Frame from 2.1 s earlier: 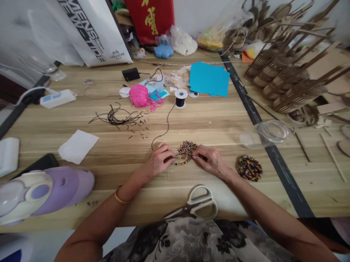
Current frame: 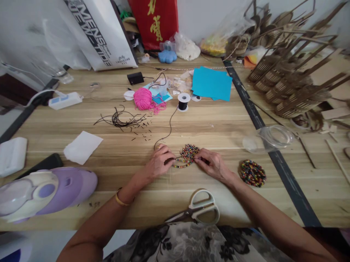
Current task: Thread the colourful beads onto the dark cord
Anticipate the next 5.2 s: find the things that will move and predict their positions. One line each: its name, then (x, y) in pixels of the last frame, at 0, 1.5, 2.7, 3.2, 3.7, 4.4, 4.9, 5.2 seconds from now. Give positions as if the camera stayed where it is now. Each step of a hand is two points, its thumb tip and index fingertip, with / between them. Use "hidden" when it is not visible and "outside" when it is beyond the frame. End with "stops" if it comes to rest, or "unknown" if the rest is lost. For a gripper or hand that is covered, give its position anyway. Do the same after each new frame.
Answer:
left hand: (175, 159)/(176, 161) (173, 163)/(172, 163) (173, 164)/(175, 165) (174, 166)/(176, 165) (175, 166)/(178, 165) (177, 166)/(181, 165) (182, 167)/(182, 167) (181, 167)/(182, 166)

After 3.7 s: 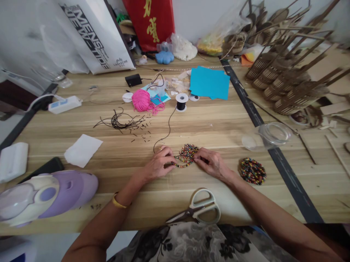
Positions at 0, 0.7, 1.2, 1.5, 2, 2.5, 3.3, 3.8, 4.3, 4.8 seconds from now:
dark cord strung with colourful beads: (181, 166) (183, 166) (184, 165) (185, 165) (186, 164) (187, 163) (189, 161) stops
left hand: (175, 166)/(177, 165) (177, 166)/(180, 165) (181, 167)/(182, 167) (181, 167)/(182, 166) (184, 166)/(184, 167) (185, 167)/(186, 166) (186, 166)/(189, 165) (186, 166)/(190, 167) (186, 166)/(192, 164) (187, 168)/(193, 165)

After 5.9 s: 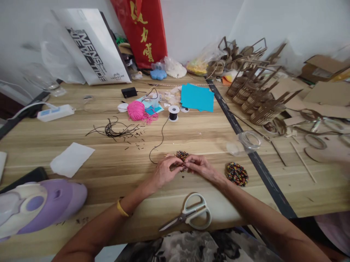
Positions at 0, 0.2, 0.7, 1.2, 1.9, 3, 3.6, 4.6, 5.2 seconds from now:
dark cord strung with colourful beads: (183, 168) (182, 168) (180, 171) (178, 170) (179, 171) (181, 169) (178, 176) (182, 165) (182, 171)
left hand: (183, 167)/(184, 166) (182, 168)/(182, 166) (179, 172)/(180, 172) (176, 169)/(179, 168) (181, 171)/(178, 169) (182, 172)/(179, 173) (183, 171)/(181, 172) (180, 166)/(178, 167) (181, 168)/(180, 169)

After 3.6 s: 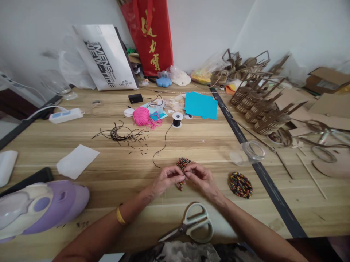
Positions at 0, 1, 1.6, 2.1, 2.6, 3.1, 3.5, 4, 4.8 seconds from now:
dark cord strung with colourful beads: (180, 184) (184, 173) (185, 178) (185, 179) (189, 180) (183, 183) (181, 183) (183, 177) (179, 185)
left hand: (186, 178)/(183, 179) (183, 173)/(180, 174) (184, 176)/(183, 176) (180, 171)/(178, 170) (161, 162)/(157, 162) (181, 184)/(185, 179) (179, 184)/(180, 187) (179, 177)/(178, 179) (185, 182)/(183, 183)
right hand: (187, 174)/(185, 173) (193, 173)/(189, 174) (187, 175)/(186, 176) (187, 177)/(187, 179) (188, 176)/(189, 178) (184, 182)/(185, 183) (181, 184)/(182, 186) (190, 180)/(186, 180) (186, 180)/(182, 181)

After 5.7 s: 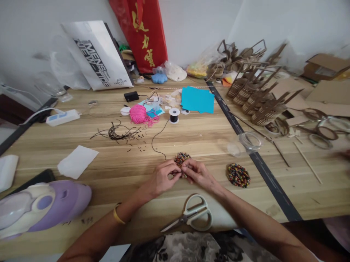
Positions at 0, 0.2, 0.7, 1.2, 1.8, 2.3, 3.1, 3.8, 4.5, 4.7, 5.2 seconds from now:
dark cord strung with colourful beads: (180, 175) (183, 176) (184, 177) (179, 176) (175, 177) (178, 176) (179, 174) (179, 175) (176, 182) (179, 180) (181, 183)
left hand: (180, 173)/(181, 175) (178, 174)/(179, 176) (177, 176)/(181, 176) (181, 172)/(177, 174) (179, 175)/(177, 175) (175, 172)/(174, 177) (179, 168)/(175, 170) (181, 176)/(182, 178) (183, 176)/(184, 176) (175, 168)/(177, 162) (187, 177)/(182, 176)
right hand: (182, 168)/(184, 173) (182, 168)/(184, 172) (182, 169)/(183, 172) (183, 173)/(184, 168) (183, 173)/(182, 174) (183, 174)/(182, 177) (186, 173)/(182, 173) (183, 176)/(181, 176) (182, 180)/(184, 180) (185, 176)/(187, 177) (185, 174)/(187, 176)

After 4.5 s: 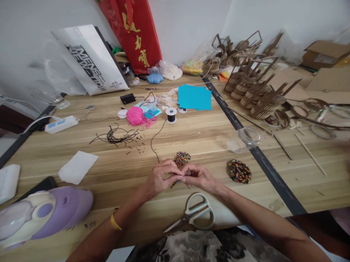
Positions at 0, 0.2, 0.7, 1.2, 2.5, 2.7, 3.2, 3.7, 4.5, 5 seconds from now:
dark cord strung with colourful beads: (175, 183) (177, 180) (181, 183) (179, 183) (178, 178) (178, 177) (177, 176) (175, 176) (176, 175) (179, 186)
left hand: (182, 176)/(183, 175) (173, 168)/(174, 162) (186, 177)/(181, 176) (182, 173)/(180, 173) (183, 172)/(179, 171) (183, 172)/(179, 171) (180, 168)/(178, 171) (179, 169)/(176, 172) (180, 170)/(177, 173) (186, 178)/(181, 180)
right hand: (181, 180)/(183, 180) (183, 176)/(186, 177) (183, 174)/(186, 175) (183, 173)/(184, 175) (183, 172)/(181, 173) (184, 172)/(181, 175) (183, 172)/(182, 175) (183, 177)/(180, 180) (186, 171)/(185, 174) (186, 170)/(185, 172)

